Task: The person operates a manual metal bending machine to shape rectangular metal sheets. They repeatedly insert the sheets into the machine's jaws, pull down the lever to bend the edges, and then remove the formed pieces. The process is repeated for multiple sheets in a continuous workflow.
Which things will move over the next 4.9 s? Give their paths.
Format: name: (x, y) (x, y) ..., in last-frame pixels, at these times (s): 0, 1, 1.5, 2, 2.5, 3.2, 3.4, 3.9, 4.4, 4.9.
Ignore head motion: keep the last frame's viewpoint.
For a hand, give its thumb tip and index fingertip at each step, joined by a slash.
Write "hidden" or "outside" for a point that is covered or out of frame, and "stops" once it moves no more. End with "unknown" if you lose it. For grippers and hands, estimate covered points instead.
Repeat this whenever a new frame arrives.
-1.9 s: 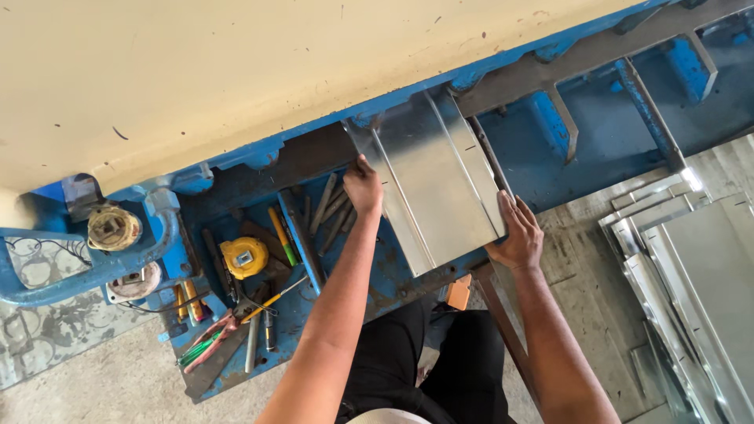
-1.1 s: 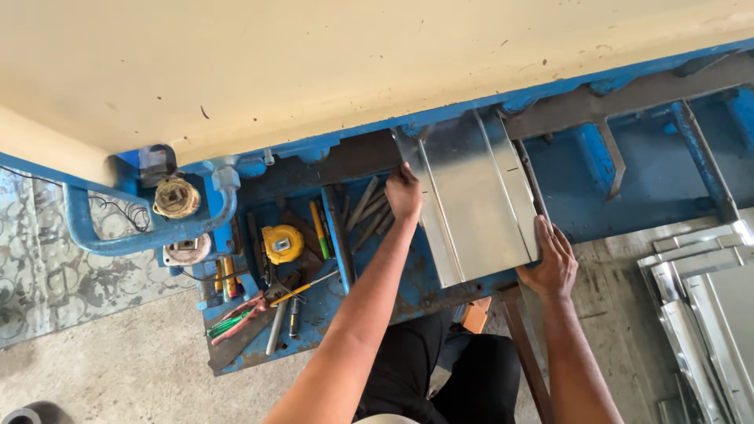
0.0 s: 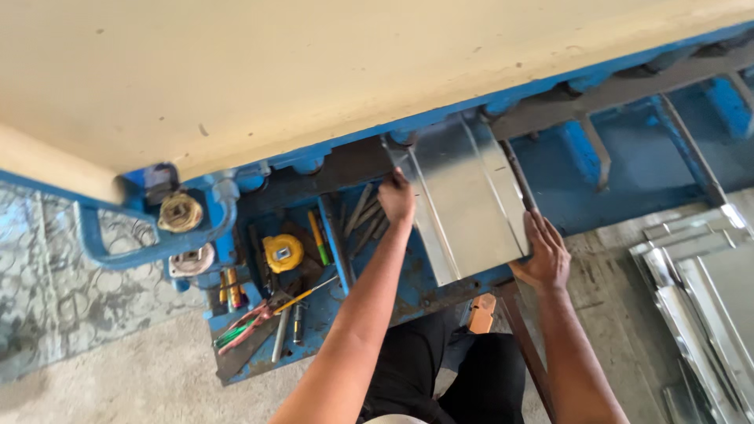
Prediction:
short ribbed metal sheet: (458, 197) (457, 183) (448, 164) (452, 158) (452, 155) (447, 158) (448, 156) (444, 157) stops
left hand: (397, 167)/(399, 173) (406, 206)/(407, 204) (402, 185)/(402, 188) (404, 169)/(407, 177) (406, 163)/(409, 177) (402, 166)/(410, 187) (402, 168)/(405, 186) (398, 169)/(397, 178) stops
right hand: (507, 249)/(528, 211) (504, 228)/(525, 186) (491, 194)/(508, 149) (486, 178)/(503, 143) (483, 173)/(501, 137) (479, 175)/(497, 139) (483, 174)/(497, 141) (483, 179)/(500, 143) (484, 179)/(501, 143) (478, 186)/(499, 149)

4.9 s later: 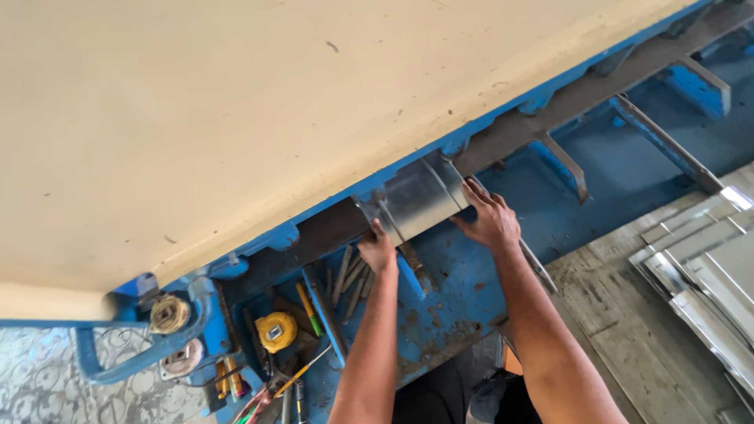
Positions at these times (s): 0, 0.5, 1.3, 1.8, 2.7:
left hand: (375, 218)/(378, 227) (379, 213)/(384, 225) (380, 215)/(385, 228) (380, 216)/(386, 225) (436, 307)/(433, 316)
right hand: (453, 220)/(465, 181) (457, 216)/(471, 188) (457, 214)/(468, 185) (455, 213)/(465, 183) (466, 236)/(481, 235)

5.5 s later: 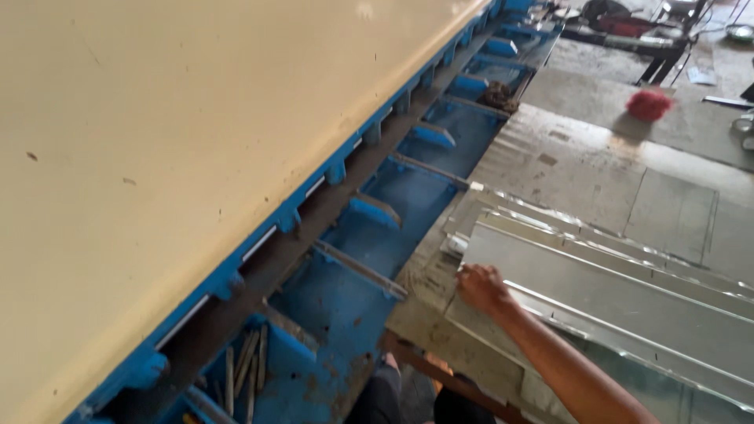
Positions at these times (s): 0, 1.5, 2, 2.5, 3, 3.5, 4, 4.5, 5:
long ribbed metal sheet: (619, 300) (451, 385) (401, 372) (400, 385) (413, 382) (426, 384) (418, 374) (413, 374) (392, 351)
left hand: (439, 415)/(435, 417) (410, 369)/(407, 372) (347, 353)/(356, 365) (352, 364)/(345, 371) outside outside outside outside (321, 422)/(318, 412)
right hand: (460, 284)/(463, 280) (478, 317)/(478, 298) (438, 331)/(432, 306) (439, 332)/(434, 305) (440, 340)/(435, 313) (441, 335)/(435, 307) (441, 326)/(436, 298) stops

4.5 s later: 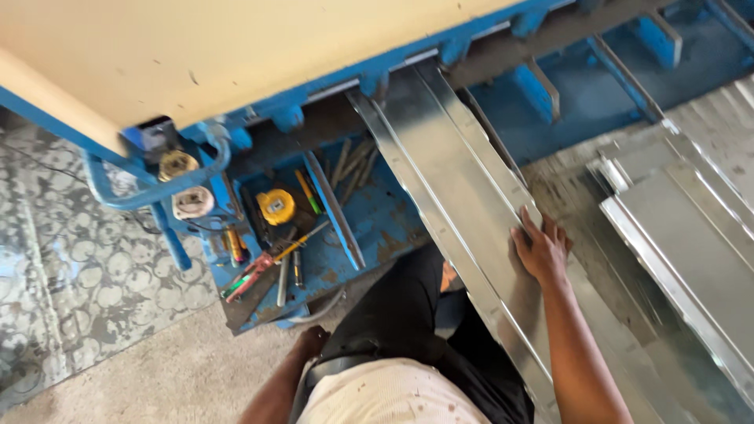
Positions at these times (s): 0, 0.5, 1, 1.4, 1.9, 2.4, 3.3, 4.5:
long ribbed metal sheet: (485, 230) (478, 215) (468, 197) (465, 198) (467, 199) (460, 196) (462, 192) (476, 204)
left hand: (334, 329)/(329, 335) (389, 223)/(388, 218) (374, 133)/(378, 140) (371, 125)/(377, 136) (371, 125)/(376, 136) (375, 125)/(378, 139) (374, 118)/(381, 135) (376, 119)/(383, 138)
right hand: (512, 234)/(522, 209) (508, 231)/(519, 208) (505, 207)/(510, 186) (491, 190)/(507, 169) (501, 185)/(509, 166) (477, 146)/(483, 126) (479, 140)/(482, 126) (560, 243)/(564, 237)

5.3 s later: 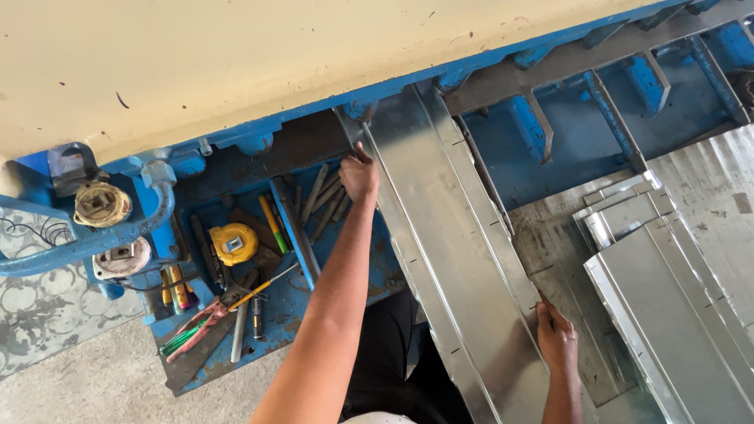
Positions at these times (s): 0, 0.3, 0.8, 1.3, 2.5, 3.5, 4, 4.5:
long ribbed metal sheet: (462, 253) (461, 254) (451, 242) stops

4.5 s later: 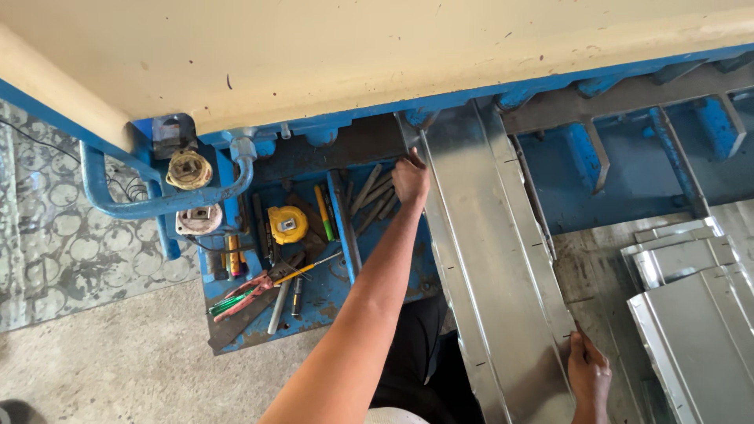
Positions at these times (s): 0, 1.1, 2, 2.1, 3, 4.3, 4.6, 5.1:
long ribbed metal sheet: (492, 261) (486, 258) (487, 267) (485, 266) (479, 241) (491, 257) (490, 251) (496, 256)
left hand: (415, 148)/(416, 166) (414, 154)/(413, 170) (409, 159)/(408, 174) (408, 159)/(406, 172) (410, 169)/(409, 183) (441, 258)/(439, 258) (435, 224)/(437, 233) (425, 175)/(418, 180)
right hand: (575, 330)/(578, 326) (516, 190)/(516, 175) (509, 185)/(508, 186) (510, 185)/(509, 184) (513, 206)/(526, 186) (518, 202)/(534, 178) (506, 188)/(522, 161) (516, 224)/(534, 199)

